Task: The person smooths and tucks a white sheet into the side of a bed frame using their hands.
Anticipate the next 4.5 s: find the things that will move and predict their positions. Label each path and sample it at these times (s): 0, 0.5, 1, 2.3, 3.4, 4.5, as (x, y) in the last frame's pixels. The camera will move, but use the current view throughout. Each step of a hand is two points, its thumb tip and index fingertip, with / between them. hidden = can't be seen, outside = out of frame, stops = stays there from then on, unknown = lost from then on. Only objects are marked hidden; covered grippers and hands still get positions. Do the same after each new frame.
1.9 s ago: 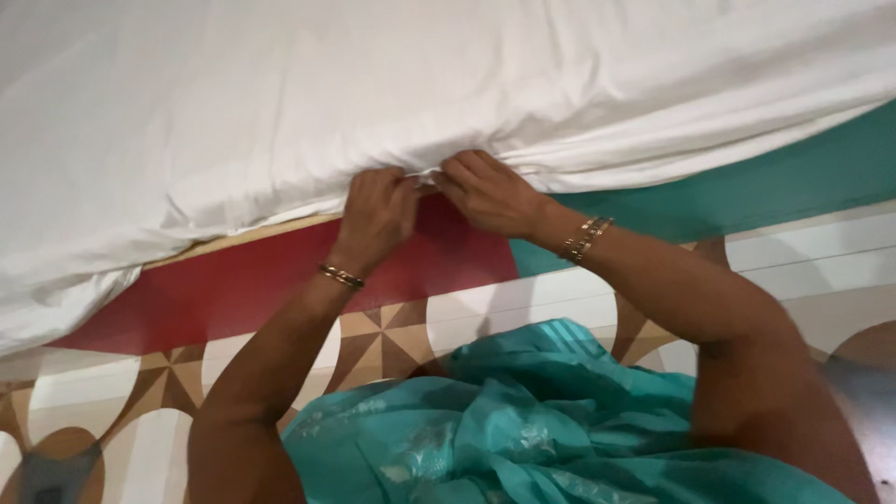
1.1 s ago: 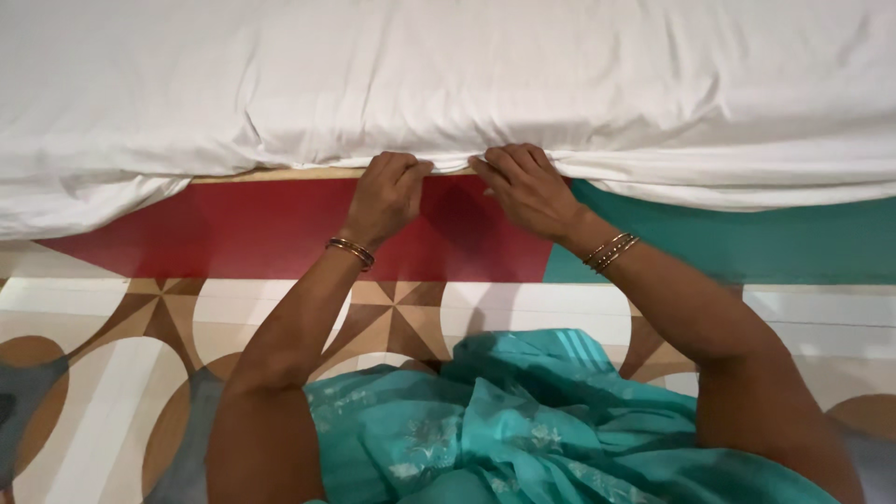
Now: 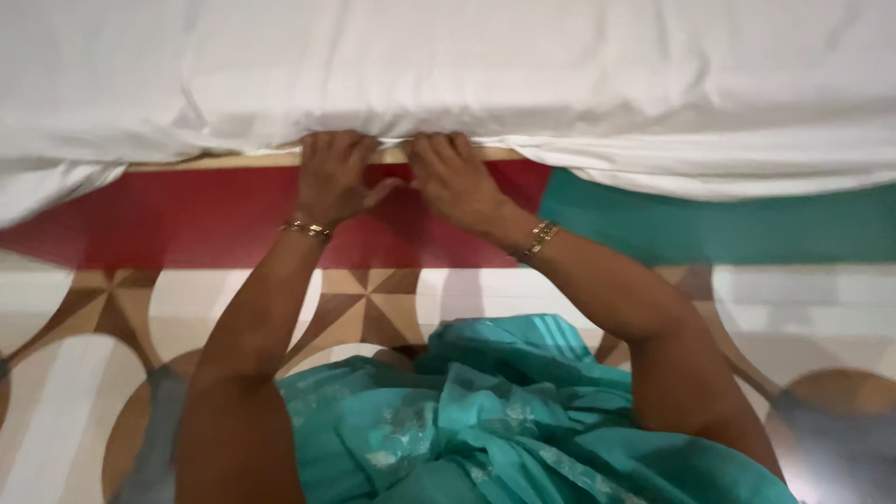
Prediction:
white bed sheet: (413, 73) (481, 38) (510, 10) (484, 35) (477, 33) (476, 23)
left hand: (396, 178)/(373, 142) (537, 197)/(547, 144) (636, 144)/(658, 134) (680, 165)/(685, 141) (582, 164)/(598, 140) (545, 184)/(548, 138)
right hand: (415, 182)/(406, 141) (690, 161)/(666, 138) (797, 131)/(782, 123) (704, 154)/(709, 141) (628, 167)/(645, 137) (584, 185)/(585, 143)

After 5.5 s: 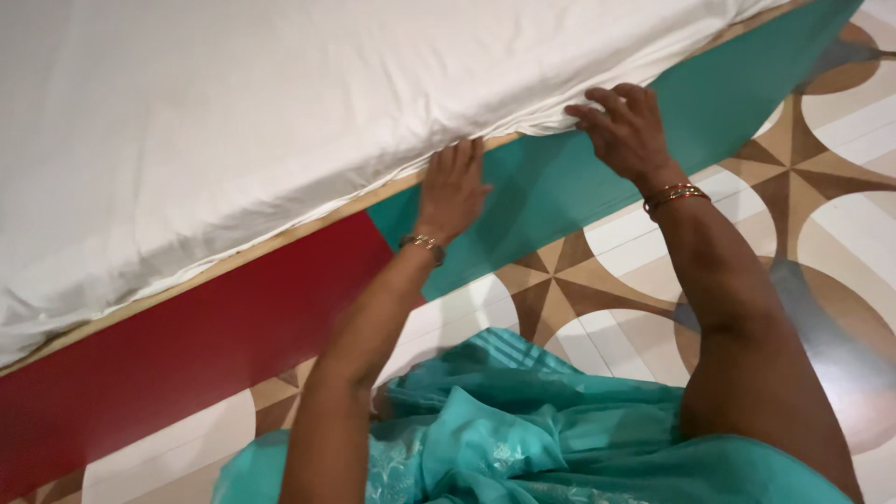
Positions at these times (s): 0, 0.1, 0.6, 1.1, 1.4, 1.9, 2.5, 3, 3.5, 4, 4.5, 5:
white bed sheet: (259, 112) (265, 106) (299, 86) (286, 72) (301, 56) (300, 56) (347, 47) (347, 60) (354, 63) (341, 57) (357, 63) (341, 61)
left hand: (490, 188)/(478, 139) (516, 166)/(509, 125) (543, 135)/(545, 114) (545, 124)/(548, 115) (542, 108)/(543, 73) (545, 124)/(547, 113) (575, 107)/(587, 85) (584, 118)/(591, 87) (571, 143)/(590, 91) (569, 144)/(590, 89) (571, 126)/(589, 89) (573, 116)/(574, 93)
right hand: (579, 122)/(568, 111) (591, 111)/(577, 108) (571, 112)/(570, 97) (574, 99)/(571, 81) (559, 102)/(563, 68) (579, 111)/(570, 96) (626, 73)/(631, 70) (627, 65)/(629, 67) (656, 59)/(656, 61) (676, 65)/(678, 49) unknown

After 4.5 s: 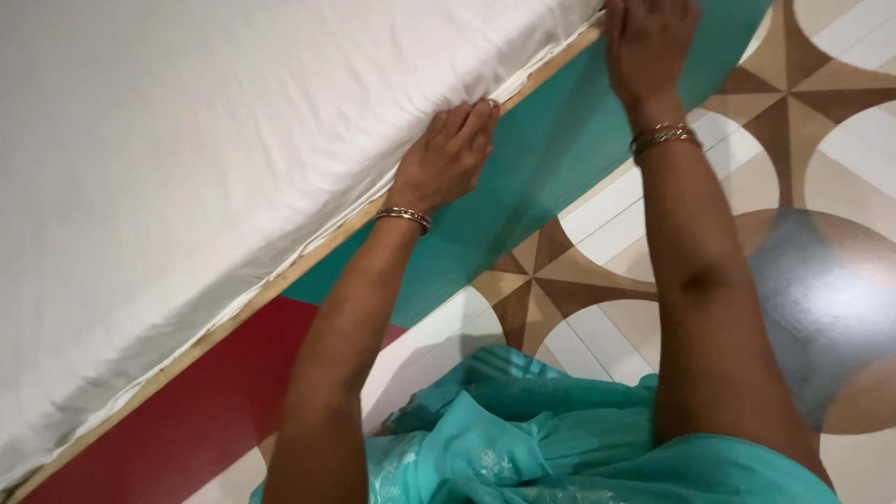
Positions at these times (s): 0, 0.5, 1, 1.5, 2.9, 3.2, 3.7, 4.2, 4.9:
white bed sheet: (203, 157) (186, 158) (183, 177) (178, 163) (140, 227) (131, 238) (135, 247) (112, 241) (141, 253)
left hand: (485, 147)/(492, 104) (482, 138)/(474, 114) (493, 144)/(475, 97) (459, 171)/(452, 129) (413, 200)/(408, 159) (376, 256)/(344, 217) (381, 246)/(343, 215) (349, 277)/(316, 243) (326, 298)/(287, 265)

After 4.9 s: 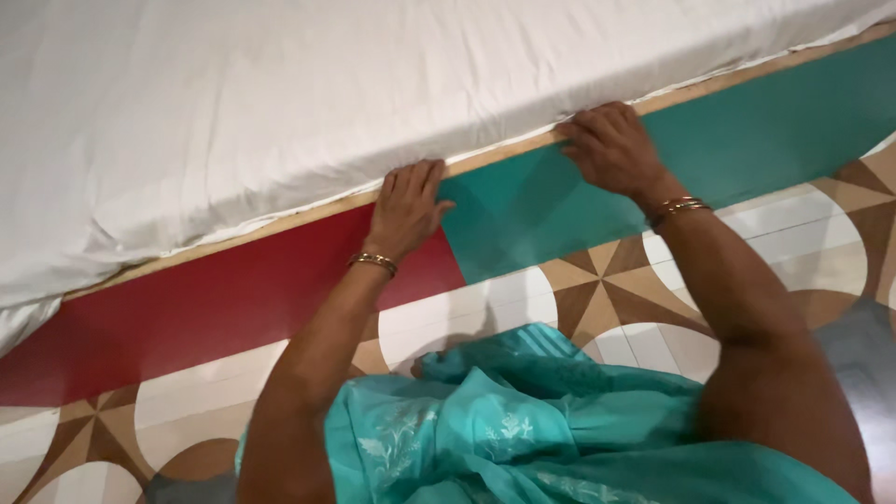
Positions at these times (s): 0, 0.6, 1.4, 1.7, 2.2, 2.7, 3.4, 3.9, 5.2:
white bed sheet: (336, 98) (308, 134) (306, 129) (304, 115) (276, 130) (267, 125) (251, 126) (269, 132) (252, 129)
left hand: (456, 206)/(442, 161) (470, 203)/(442, 156) (372, 214)/(369, 195) (367, 228)/(347, 191) (310, 238)/(271, 216) (246, 233)/(242, 228) (232, 238)/(233, 232) (249, 235)/(237, 235) (266, 210)/(233, 182)
right hand: (558, 152)/(555, 130) (557, 115)/(570, 126) (387, 203)/(379, 184) (396, 214)/(370, 184) (324, 222)/(315, 202) (331, 222)/(315, 206) (318, 236)/(299, 212) (285, 220)/(293, 215) (305, 201)/(289, 170)

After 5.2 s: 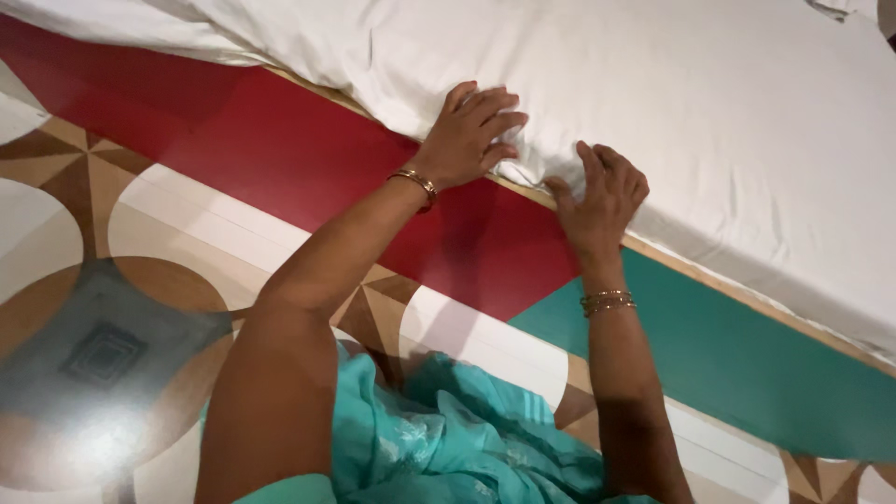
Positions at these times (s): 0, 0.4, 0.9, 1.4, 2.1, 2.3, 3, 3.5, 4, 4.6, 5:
white bed sheet: (588, 101) (596, 100) (585, 98) (599, 113) (605, 132) (611, 129) (604, 129) (605, 128) (614, 131) (605, 138) (613, 140)
left hand: (515, 157)/(521, 117) (518, 141)/(517, 138) (538, 177)/(550, 154) (553, 177)/(545, 176) (563, 193)/(554, 194) (564, 203)/(555, 202) (543, 200)/(540, 199) (572, 220)/(587, 197) (557, 231)/(559, 223) (547, 186)/(559, 185) (538, 195)/(550, 193)
right hand: (553, 180)/(581, 153) (584, 165)/(580, 171) (583, 188)/(602, 181) (617, 194)/(620, 196) (593, 208)/(603, 214) (601, 210)/(609, 218) (599, 214)/(603, 220) (606, 229)/(614, 221) (600, 237)/(611, 232) (618, 216)/(599, 196) (605, 231)/(596, 216)

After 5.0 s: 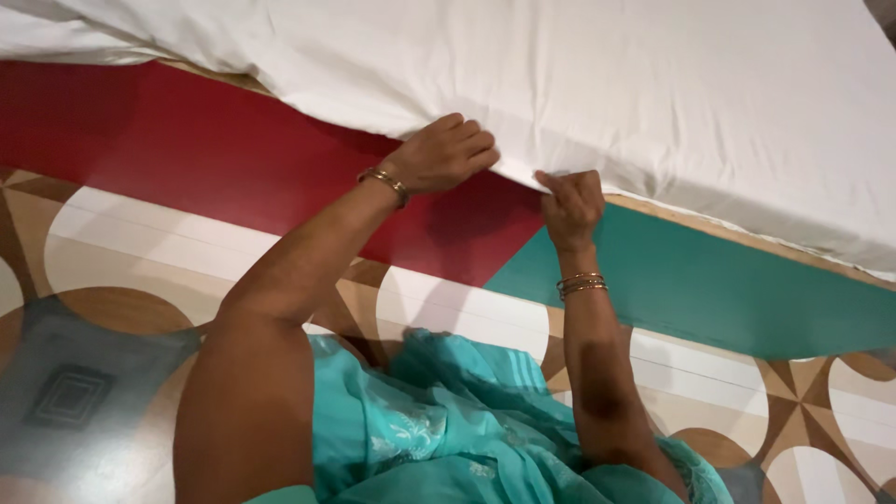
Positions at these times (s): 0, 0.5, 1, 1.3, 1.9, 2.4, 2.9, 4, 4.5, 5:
white bed sheet: (546, 87) (546, 80) (546, 81) (531, 73) (541, 75) (537, 80) (548, 90) (526, 76) (522, 75) (514, 75)
left hand: (480, 157)/(491, 153) (470, 108)/(484, 101) (455, 170)/(455, 151) (460, 144)/(486, 130) (432, 167)/(448, 164) (427, 123)/(409, 111) (462, 171)/(492, 131) (381, 114)/(396, 108) (382, 143)/(380, 130) (268, 64)/(281, 48)
right hand: (554, 182)/(542, 169) (555, 154)/(550, 136) (521, 186)/(533, 176) (510, 175)/(514, 144) (536, 188)/(535, 184) (576, 175)/(567, 165) (592, 194)/(621, 176) (509, 176)/(509, 127) (512, 173)/(510, 178) (520, 177)/(510, 140)

